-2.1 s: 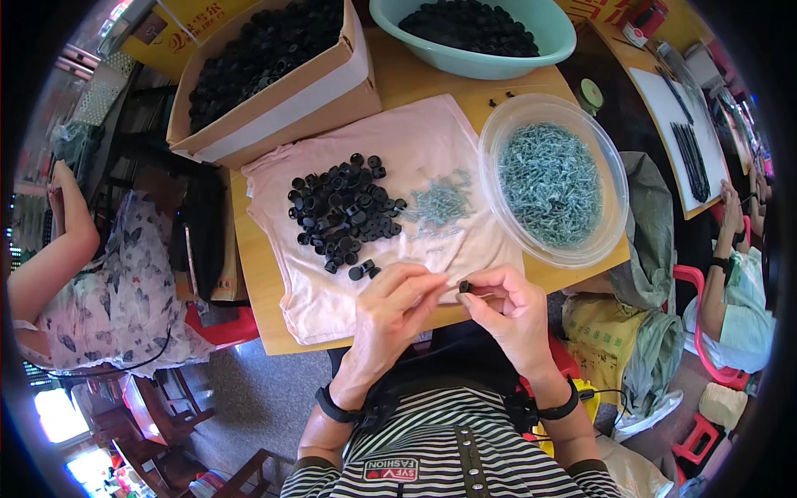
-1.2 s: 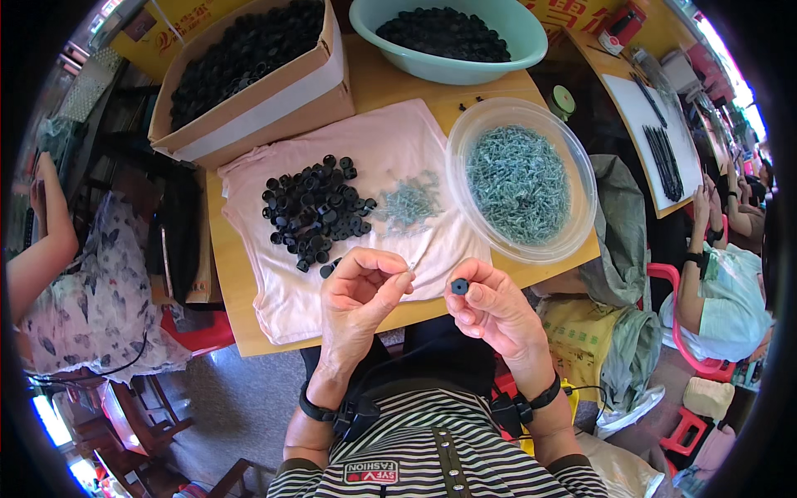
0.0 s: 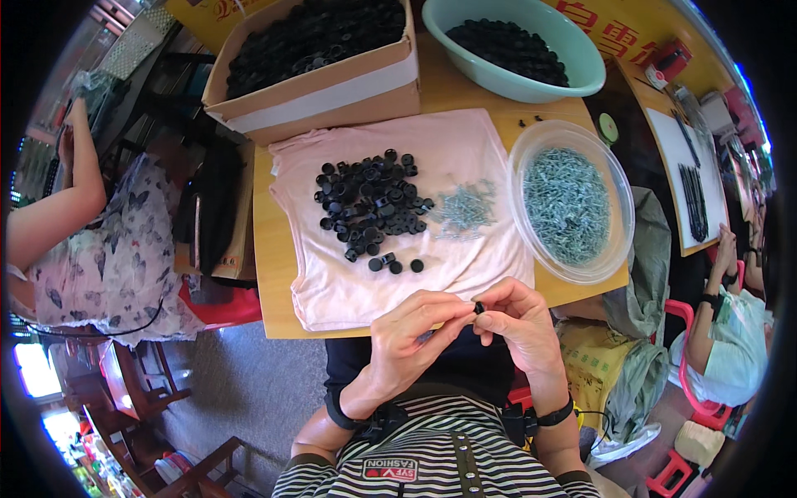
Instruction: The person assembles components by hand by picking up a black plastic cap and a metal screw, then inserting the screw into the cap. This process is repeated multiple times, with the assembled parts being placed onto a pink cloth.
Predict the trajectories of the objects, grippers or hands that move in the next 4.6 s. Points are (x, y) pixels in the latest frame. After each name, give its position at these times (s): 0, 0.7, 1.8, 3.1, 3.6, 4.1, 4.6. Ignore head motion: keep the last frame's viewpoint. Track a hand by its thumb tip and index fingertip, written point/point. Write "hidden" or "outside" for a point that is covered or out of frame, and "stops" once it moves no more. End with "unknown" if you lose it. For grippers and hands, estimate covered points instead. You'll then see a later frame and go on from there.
small black plastic insert: (478, 308) (451, 292) (498, 283) (464, 286) (467, 290) (468, 290) (463, 285)
black plastic cap: (417, 265) (417, 265) (456, 300) (454, 285) (462, 290) (464, 290) (460, 285)
thin metal screw: (473, 309) (442, 294) (493, 284) hidden hidden hidden hidden
left hand: (459, 319)/(467, 305) (418, 285)/(413, 262) (448, 313)/(449, 286) (448, 304)/(445, 282) (453, 309)/(451, 289) (458, 308)/(452, 292) (452, 301)/(444, 289)
right hand: (483, 317)/(480, 301) (454, 306)/(455, 283) (514, 286)/(498, 275) (474, 301)/(475, 277) (480, 301)/(479, 280) (476, 305)/(479, 273) (469, 294)/(469, 267)

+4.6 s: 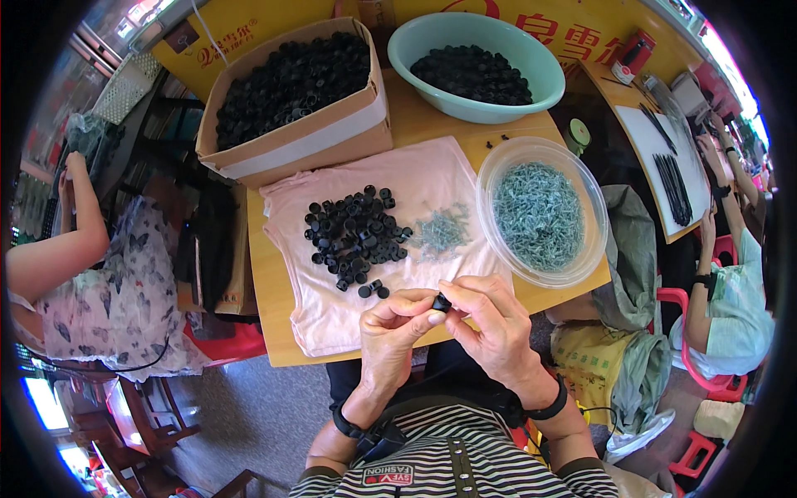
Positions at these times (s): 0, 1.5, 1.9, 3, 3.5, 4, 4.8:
small black plastic insert: hidden hidden hidden (382, 279) (449, 282) (452, 288) (459, 300)
left hand: (436, 318)/(427, 308) (372, 302)/(367, 283) (368, 302)/(362, 285) (337, 300)/(334, 288) (417, 273)/(416, 264) (414, 284)/(413, 279) (439, 315)/(436, 302)
right hand: (451, 310)/(446, 285) (394, 300)/(399, 285) (400, 295)/(405, 282) (394, 290)/(394, 274) (455, 292)/(452, 274) (454, 299)/(444, 276) (475, 298)/(455, 289)

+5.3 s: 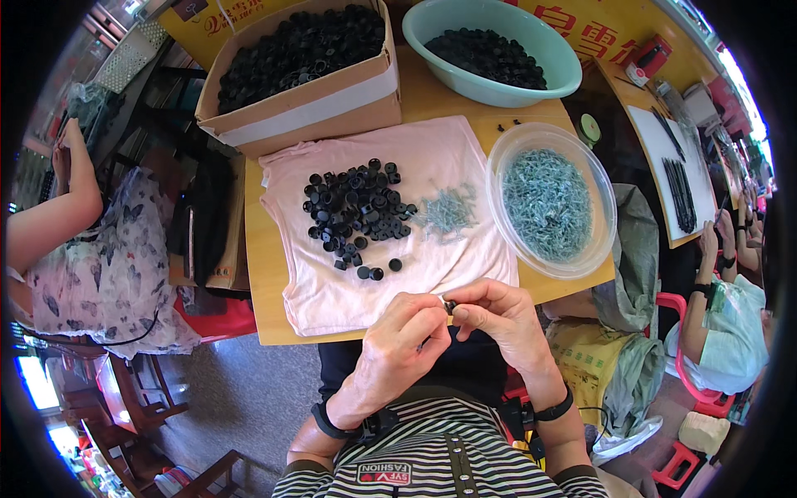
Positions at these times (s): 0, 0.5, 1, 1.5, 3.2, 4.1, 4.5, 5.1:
small black plastic insert: (451, 306) (455, 282) (471, 281) (483, 271) (456, 263) (461, 265) hidden hidden
black plastic cap: (395, 264) (395, 264) (444, 286) (435, 284) (458, 258) (466, 259) (458, 256) (535, 71)
thin metal screw: (445, 304) (447, 284) (462, 284) (479, 274) hidden hidden hidden hidden
left hand: (442, 325)/(443, 316) (398, 280)/(388, 261) (442, 301)/(435, 275) (431, 300)/(424, 274) (442, 283)/(441, 257) (448, 281)/(442, 261) (435, 271)/(429, 254) (337, 232)/(358, 226)
right hand: (461, 311)/(450, 296) (461, 290)/(452, 276) (469, 293)/(465, 274) (501, 272)/(481, 259) (467, 281)/(472, 249) (460, 277)/(470, 240) (453, 270)/(460, 239) (533, 87)/(540, 76)

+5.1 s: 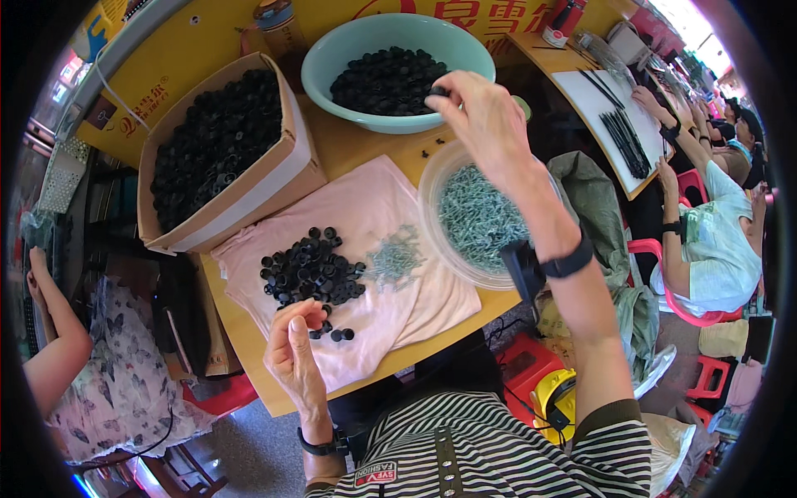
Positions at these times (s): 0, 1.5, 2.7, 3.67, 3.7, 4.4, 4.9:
small black plastic insert: hidden (345, 298) (381, 318) (400, 312) stops
left hand: (297, 316)/(314, 301) (337, 338)/(333, 326) (368, 287)/(366, 279) (388, 302)/(387, 282) (388, 302)/(387, 282) (396, 323)/(386, 296) (394, 331)/(390, 322)
right hand: (442, 108)/(447, 92) (359, 304)/(353, 294) (393, 323)/(389, 315) (417, 316)/(416, 304) (415, 312)/(415, 300) (403, 322)/(406, 313) (411, 320)/(412, 310)

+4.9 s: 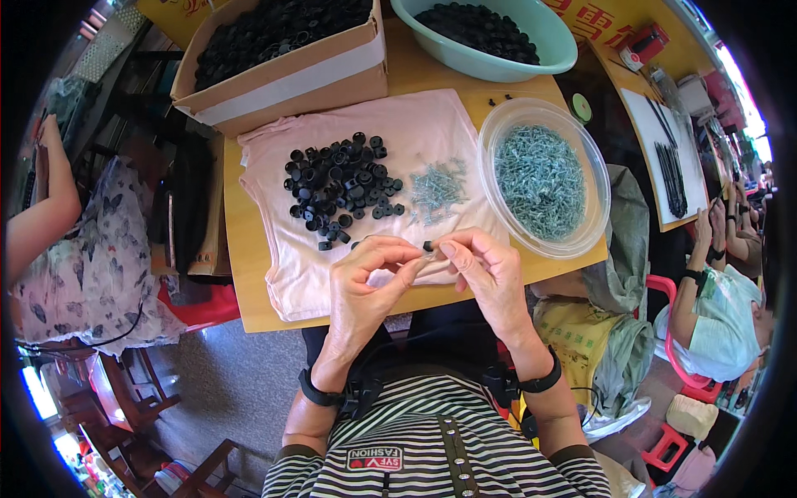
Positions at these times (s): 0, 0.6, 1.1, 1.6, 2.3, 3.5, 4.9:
small black plastic insert: (428, 247) (430, 248) (443, 246) (448, 277) (432, 305) (429, 243) (420, 240)
thin metal screw: (423, 258) (413, 259) (422, 258) (441, 280) (428, 307) (422, 246) (414, 243)
left hand: (417, 266)/(416, 255) (405, 268)/(404, 259) (410, 267)/(408, 258) (427, 294)/(428, 282) (415, 321)/(414, 311) (375, 195)/(372, 178) (374, 230)/(378, 213)
right hand: (438, 259)/(441, 250) (437, 259)/(435, 241) (454, 251)/(442, 236) (466, 278)/(445, 264) (442, 313)/(431, 294) (435, 257)/(431, 240) (424, 253)/(424, 239)

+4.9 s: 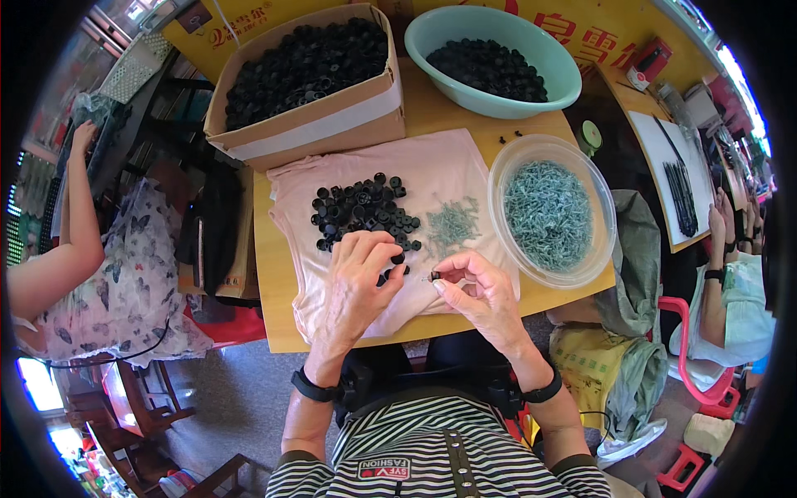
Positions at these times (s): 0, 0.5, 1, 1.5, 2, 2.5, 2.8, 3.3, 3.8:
small black plastic insert: (436, 275) (455, 276) (464, 268) (484, 262) (502, 264) (484, 272) (489, 271) (491, 277) (462, 286)
thin metal screw: (430, 278) (446, 277) (456, 271) (481, 262) (503, 266) (481, 277) (487, 276) (484, 282) (453, 287)
black plastic cap: (397, 258) (424, 283) (428, 282) (431, 283) (434, 285) (437, 285) (437, 289) (435, 287) (428, 290)
left hand: (394, 265)/(397, 249) (425, 295)/(424, 265) (428, 297)/(421, 270) (429, 303)/(422, 274) (432, 303)/(424, 276) (431, 302)/(431, 276) (432, 303)/(429, 277) (433, 304)/(426, 278) (426, 304)/(415, 279)
right hand: (439, 287)/(439, 273) (460, 286)/(456, 266) (477, 272)/(467, 259) (502, 263)/(485, 250) (514, 267)/(492, 251) (497, 279)/(482, 260) (501, 279)/(484, 258) (503, 282)/(489, 264) (467, 297)/(468, 276)

